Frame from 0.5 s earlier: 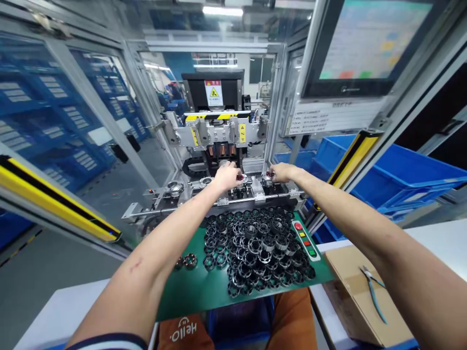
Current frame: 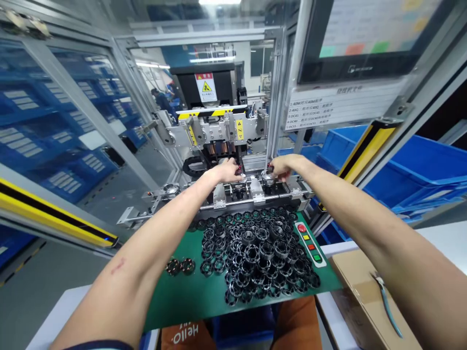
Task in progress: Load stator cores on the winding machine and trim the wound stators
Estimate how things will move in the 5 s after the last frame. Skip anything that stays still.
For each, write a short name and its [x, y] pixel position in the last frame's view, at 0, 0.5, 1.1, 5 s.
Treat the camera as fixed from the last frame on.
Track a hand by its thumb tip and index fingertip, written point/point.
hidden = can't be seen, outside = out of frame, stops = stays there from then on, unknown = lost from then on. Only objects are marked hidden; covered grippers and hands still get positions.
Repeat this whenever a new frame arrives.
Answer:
red-wire wound stator: [239, 172] [140, 291] [161, 282] [161, 282]
red-wire wound stator: [271, 169] [144, 336] hidden [198, 267]
left hand: [311, 174]/[306, 169] [232, 280]/[227, 287] [274, 257]/[274, 245] [294, 183]/[289, 171]
right hand: [335, 175]/[340, 172] [244, 325]/[255, 319] [281, 262]/[285, 249] [351, 175]/[349, 166]

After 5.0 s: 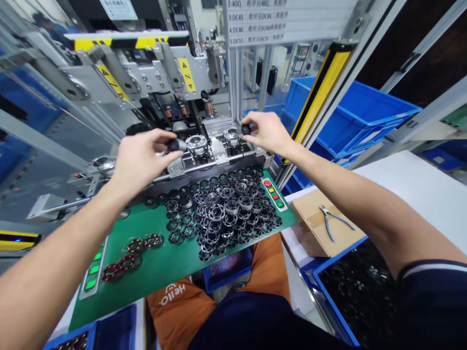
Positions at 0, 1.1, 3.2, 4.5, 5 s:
black stator core: [176, 146] [207, 142] hidden [179, 265] [151, 278]
black stator core: [248, 127] [242, 134] [279, 215] [297, 212] [302, 208]
left hand: [248, 148]/[239, 136] [262, 134]/[266, 126] unknown
right hand: [312, 132]/[309, 122] [303, 134]/[296, 122] [345, 226]/[349, 196] [359, 212]/[363, 202] [362, 200]/[369, 186]

